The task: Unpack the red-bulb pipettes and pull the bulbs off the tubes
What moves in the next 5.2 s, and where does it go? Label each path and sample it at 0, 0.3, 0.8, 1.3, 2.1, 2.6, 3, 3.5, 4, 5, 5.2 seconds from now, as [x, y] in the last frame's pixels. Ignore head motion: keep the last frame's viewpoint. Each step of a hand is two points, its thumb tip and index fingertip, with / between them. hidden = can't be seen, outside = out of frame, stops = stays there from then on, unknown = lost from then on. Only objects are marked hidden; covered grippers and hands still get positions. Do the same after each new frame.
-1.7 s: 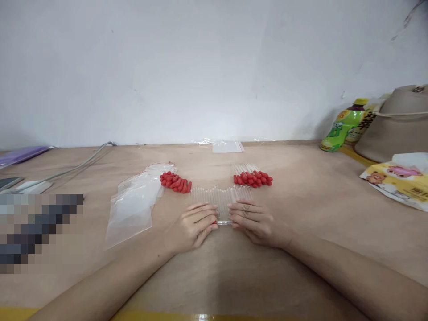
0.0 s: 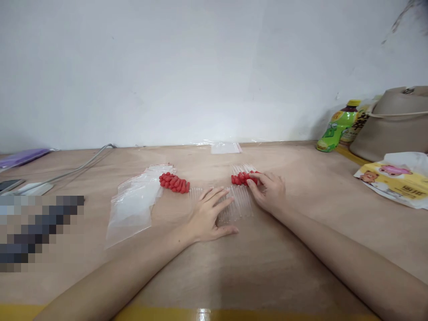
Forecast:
clear pipette tube: hidden hidden [246, 173] [220, 198] [223, 214] [223, 208] [223, 211] [224, 211] [222, 212] [197, 196] [198, 203]
red rubber bulb: hidden hidden [251, 179] [230, 197] [231, 204] [232, 208] [227, 211] [228, 211] [229, 212] [247, 196] [250, 194]
left hand: [237, 232]/[235, 202] [235, 222]/[234, 201] [235, 222]/[232, 201] [216, 200]/[220, 196] [218, 217]/[223, 216] [218, 211]/[223, 207] [218, 213]/[222, 211] [219, 214]/[219, 215] [217, 214]/[221, 210] [197, 204]/[200, 203] [204, 209]/[204, 205]
right hand: [250, 181]/[250, 177] [248, 179]/[249, 174] [251, 176]/[249, 175] [241, 198]/[234, 196] [232, 214]/[228, 211] [230, 209]/[231, 211] [228, 215]/[227, 213] [235, 214]/[227, 211] [237, 215]/[226, 212] [250, 190]/[251, 191] [251, 188]/[251, 189]

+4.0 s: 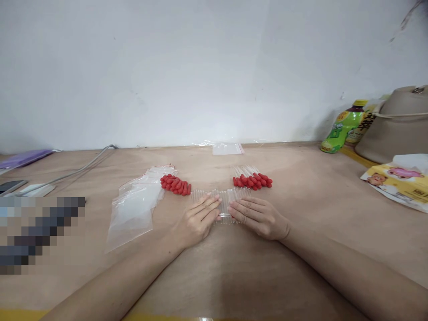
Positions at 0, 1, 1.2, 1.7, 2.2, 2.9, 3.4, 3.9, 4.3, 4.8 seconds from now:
clear pipette tube: [224, 215] [199, 198] [199, 206] hidden hidden hidden hidden hidden hidden hidden
red rubber bulb: [233, 217] [251, 199] [253, 197] stops
clear pipette tube: hidden hidden hidden hidden [246, 169] [223, 196] [226, 214] [229, 218] stops
red rubber bulb: hidden hidden hidden hidden [257, 175] [243, 202] [240, 213] [235, 218] [236, 221] [243, 221]
left hand: [219, 217]/[223, 213] [199, 206]/[202, 205] [206, 212]/[205, 207] [207, 228]/[210, 197] [207, 231]/[210, 192] [213, 211]/[214, 202] [223, 217]/[226, 211] [223, 219]/[229, 214] [222, 221]/[227, 218] [216, 220]/[221, 217]
right hand: [239, 219]/[228, 215] [253, 192]/[254, 194] [253, 190]/[254, 191] [252, 184]/[250, 180] [260, 178]/[259, 175] [254, 206]/[248, 205] [241, 220]/[236, 206] [237, 220]/[230, 217] [240, 225]/[233, 221] [255, 223]/[243, 220]

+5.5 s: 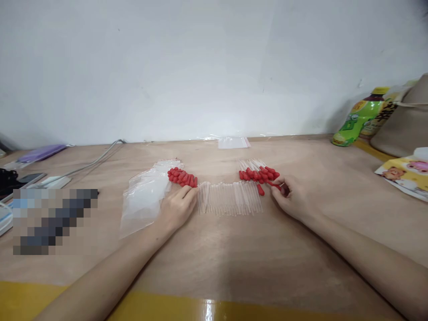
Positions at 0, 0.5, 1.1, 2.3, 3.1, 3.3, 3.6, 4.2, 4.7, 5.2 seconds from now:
clear pipette tube: [199, 189] [203, 197] hidden hidden hidden hidden hidden hidden hidden hidden
red rubber bulb: [278, 186] [265, 185] [266, 183] hidden hidden hidden hidden hidden hidden hidden
clear pipette tube: hidden hidden hidden [246, 156] [229, 208] [230, 209] [232, 211] [232, 215] [232, 217] [233, 221]
red rubber bulb: hidden hidden hidden [253, 164] [242, 207] [243, 209] [240, 212] [239, 215] [240, 217] [243, 222]
left hand: [194, 194]/[199, 193] [205, 201]/[207, 197] [205, 217]/[211, 196] [202, 208]/[211, 196] [221, 211]/[229, 204] [222, 213]/[226, 206] [224, 212]/[230, 207] [228, 216]/[231, 214] [226, 220]/[230, 218] [224, 223]/[229, 222]
right hand: [273, 188]/[275, 185] [268, 188]/[266, 188] [272, 184]/[270, 181] [256, 168]/[256, 170] [251, 210]/[246, 206] [243, 216]/[238, 202] [241, 215]/[237, 209] [240, 216]/[238, 212] [243, 218]/[241, 213] [253, 218]/[248, 220]

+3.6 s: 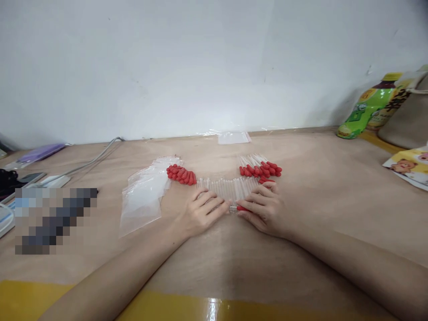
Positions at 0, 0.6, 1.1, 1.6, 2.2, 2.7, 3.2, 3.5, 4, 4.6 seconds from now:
clear pipette tube: [232, 208] [232, 212] [232, 214] [233, 218] [198, 178] [204, 192] hidden hidden hidden hidden
red rubber bulb: [241, 209] [239, 212] [240, 214] [244, 219] [279, 178] [266, 182] hidden hidden hidden hidden
left hand: [224, 209]/[230, 204] [228, 214]/[231, 211] [226, 217]/[230, 215] [224, 221]/[229, 219] [193, 187]/[198, 180] [206, 196]/[207, 191] [213, 210]/[216, 185] [209, 208]/[216, 193] [206, 212]/[206, 190] [202, 198]/[201, 184]
right hand: [241, 212]/[237, 206] [240, 213]/[239, 209] [243, 215]/[241, 210] [254, 215]/[249, 218] [277, 180]/[278, 171] [266, 187]/[266, 187] [260, 176]/[260, 171] [251, 171]/[254, 172] [253, 169]/[258, 170] [259, 162]/[262, 165]

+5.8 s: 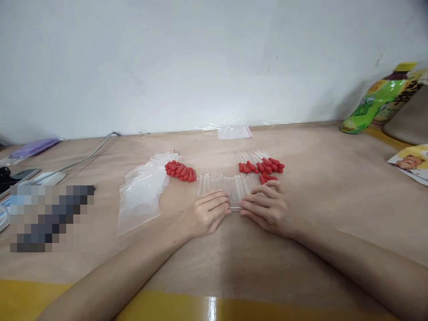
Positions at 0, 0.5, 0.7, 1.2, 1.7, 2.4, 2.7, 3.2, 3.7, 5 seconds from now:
clear pipette tube: [235, 209] [234, 210] [235, 211] [211, 188] [198, 174] [198, 188] hidden hidden hidden hidden
red rubber bulb: hidden hidden hidden [267, 192] [280, 171] [271, 176] hidden hidden hidden hidden
clear pipette tube: hidden hidden hidden hidden hidden hidden hidden [260, 153] [229, 196] [233, 212]
red rubber bulb: hidden hidden hidden hidden hidden hidden hidden [272, 161] [246, 198] hidden
left hand: [227, 213]/[232, 209] [224, 215]/[230, 213] [224, 215]/[230, 214] [199, 195]/[205, 193] [189, 184]/[191, 181] [195, 188]/[196, 184] [194, 187]/[196, 182] [196, 186]/[199, 182] [216, 204]/[223, 189] [225, 215]/[232, 214]
right hand: [244, 210]/[240, 205] [248, 213]/[244, 210] [250, 215]/[245, 213] [268, 200]/[264, 195] [280, 175]/[280, 171] [271, 175]/[272, 175] [268, 165]/[270, 159] [265, 155]/[263, 157] [255, 198]/[247, 195] [246, 216]/[238, 213]

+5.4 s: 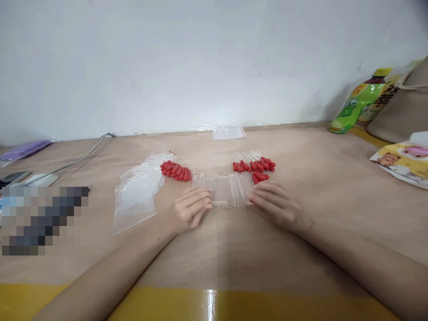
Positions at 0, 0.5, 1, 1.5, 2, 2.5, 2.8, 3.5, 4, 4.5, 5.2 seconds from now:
clear pipette tube: [219, 203] [193, 173] [198, 186] hidden hidden hidden hidden hidden hidden hidden hidden
red rubber bulb: [251, 202] [275, 167] [270, 172] hidden hidden hidden hidden hidden hidden hidden hidden
clear pipette tube: hidden hidden hidden hidden hidden [249, 154] [237, 163] [226, 201] [227, 209] [229, 209] [203, 177]
red rubber bulb: hidden hidden hidden hidden hidden [260, 158] [255, 166] [236, 201] [237, 206] [239, 210] [278, 165]
left hand: [209, 205]/[214, 203] [185, 180]/[190, 173] [198, 189]/[200, 184] [201, 191]/[202, 187] [202, 192]/[204, 190] [202, 190]/[205, 190] [201, 190]/[205, 184] [221, 206]/[225, 200] [221, 212]/[227, 210] [220, 212]/[224, 211] [199, 185]/[206, 178]
right hand: [254, 204]/[247, 201] [275, 169]/[271, 162] [269, 174]/[269, 173] [268, 172]/[266, 173] [263, 166]/[259, 165] [266, 157]/[262, 158] [264, 170]/[258, 168] [237, 211]/[232, 198] [237, 212]/[231, 210] [246, 212]/[237, 209] [278, 169]/[279, 165]

